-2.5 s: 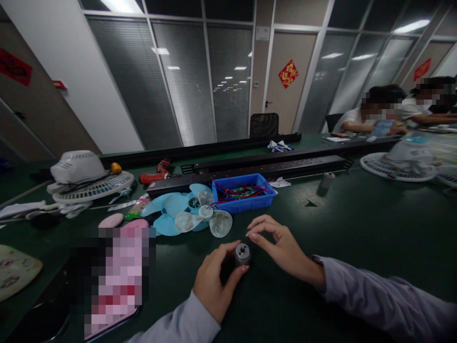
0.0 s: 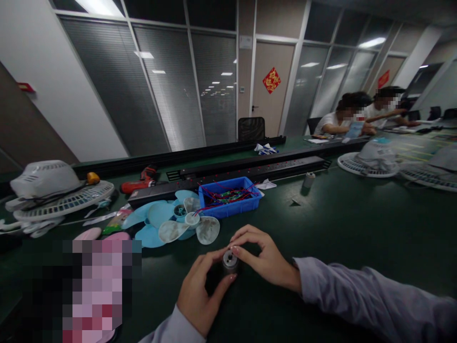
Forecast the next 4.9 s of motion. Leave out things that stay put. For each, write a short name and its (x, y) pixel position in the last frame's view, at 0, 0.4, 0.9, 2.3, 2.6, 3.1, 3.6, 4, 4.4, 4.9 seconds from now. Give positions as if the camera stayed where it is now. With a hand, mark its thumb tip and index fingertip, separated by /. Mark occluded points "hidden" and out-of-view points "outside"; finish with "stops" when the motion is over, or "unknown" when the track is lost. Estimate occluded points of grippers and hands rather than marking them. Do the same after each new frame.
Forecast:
left hand: (230, 274)/(229, 254) (224, 270)/(220, 253) (226, 271)/(225, 253) (230, 278)/(231, 257) (232, 278)/(231, 257) (231, 276)/(229, 257) (228, 275)/(227, 256) (221, 268)/(219, 252) (228, 274)/(227, 254) (228, 274)/(227, 254)
right hand: (233, 249)/(230, 249) (234, 262)/(229, 257) (237, 245)/(232, 243) (236, 263)/(232, 260) (231, 261)/(232, 261) (234, 259)/(233, 258) (235, 252)/(235, 247) (236, 274)/(234, 263) (235, 253)/(236, 250) (233, 256)/(228, 254)

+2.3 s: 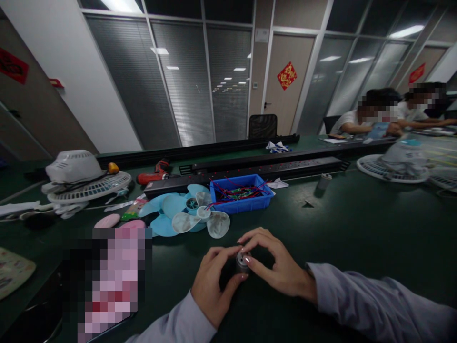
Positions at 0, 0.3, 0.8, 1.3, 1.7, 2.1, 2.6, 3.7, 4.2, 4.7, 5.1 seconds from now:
small gray cylindrical motor: (243, 262) (244, 262) (242, 258) (240, 257) (233, 252) (240, 256) (239, 257) (230, 249) (239, 256) stops
left hand: (240, 273)/(241, 252) (242, 272)/(241, 252) (240, 271)/(239, 252) (238, 269)/(238, 251) (231, 262)/(229, 246) (237, 268)/(237, 249) (238, 269)/(237, 249) (229, 260)/(227, 243) (238, 267)/(237, 249) stops
right hand: (247, 259)/(244, 255) (242, 256)/(243, 256) (246, 254)/(245, 253) (247, 247)/(247, 242) (246, 269)/(244, 258) (247, 249)/(248, 245) (245, 252)/(240, 249) (245, 274)/(244, 263) (246, 249)/(248, 246) (244, 247)/(255, 252) (245, 248)/(255, 252)

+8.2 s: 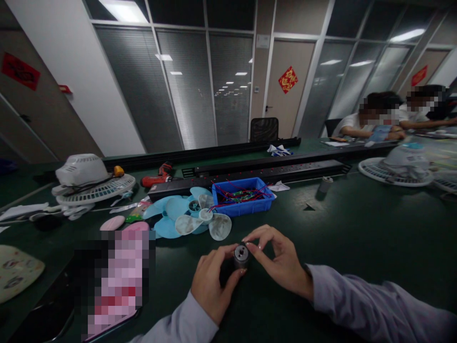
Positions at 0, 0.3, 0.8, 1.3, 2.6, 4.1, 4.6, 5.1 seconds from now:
left hand: (239, 270)/(239, 252) (236, 267)/(235, 249) (211, 285)/(211, 253) (44, 304)/(16, 301) (56, 283)/(53, 283) (74, 322)/(40, 334) (253, 318)/(235, 285) (237, 277)/(222, 248)
right hand: (251, 247)/(258, 251) (254, 254)/(260, 255) (251, 264)/(249, 258) (250, 265)/(249, 259) (250, 267)/(249, 261) (252, 268)/(252, 263) (255, 251)/(260, 251) (244, 251)/(246, 259)

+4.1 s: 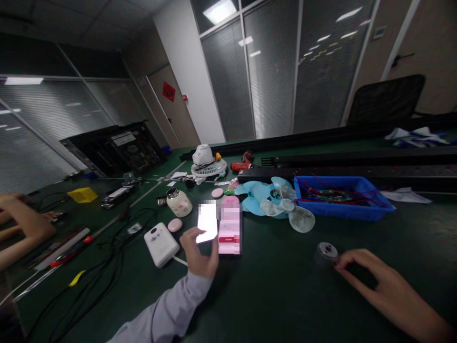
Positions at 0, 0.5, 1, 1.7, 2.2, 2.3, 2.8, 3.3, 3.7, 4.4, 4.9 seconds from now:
left hand: (216, 240)/(207, 238) (347, 312)/(329, 275) (322, 271)/(310, 240) (221, 252)/(217, 239) (198, 247)/(200, 231) (199, 242)/(196, 224) (199, 240)/(195, 222) (197, 228)/(193, 212) (199, 220)/(198, 207) (198, 221)/(195, 203) (201, 218)/(197, 204)
right hand: (340, 273)/(339, 268) (351, 259)/(357, 262) (338, 253)/(342, 261) (336, 257)/(337, 261) (335, 259)/(338, 263) (335, 260)/(338, 263) (337, 263)/(340, 265) stops

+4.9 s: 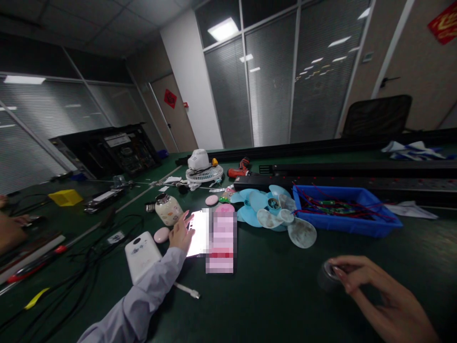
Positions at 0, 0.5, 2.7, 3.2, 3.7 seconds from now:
left hand: (190, 227)/(188, 211) (332, 306)/(331, 273) (183, 261)/(189, 240) (183, 261)/(188, 237) (183, 263)/(193, 241)
right hand: (342, 284)/(348, 292) (349, 276)/(353, 291) (341, 284)/(345, 283) stops

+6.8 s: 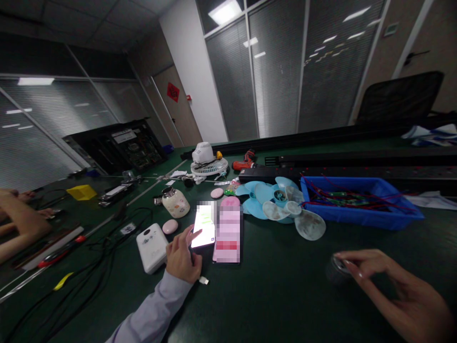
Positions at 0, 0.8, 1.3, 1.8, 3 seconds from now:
left hand: (192, 253)/(198, 230) (192, 253)/(192, 225) (205, 250)/(209, 222) (205, 217)/(194, 202) (339, 269)/(352, 260)

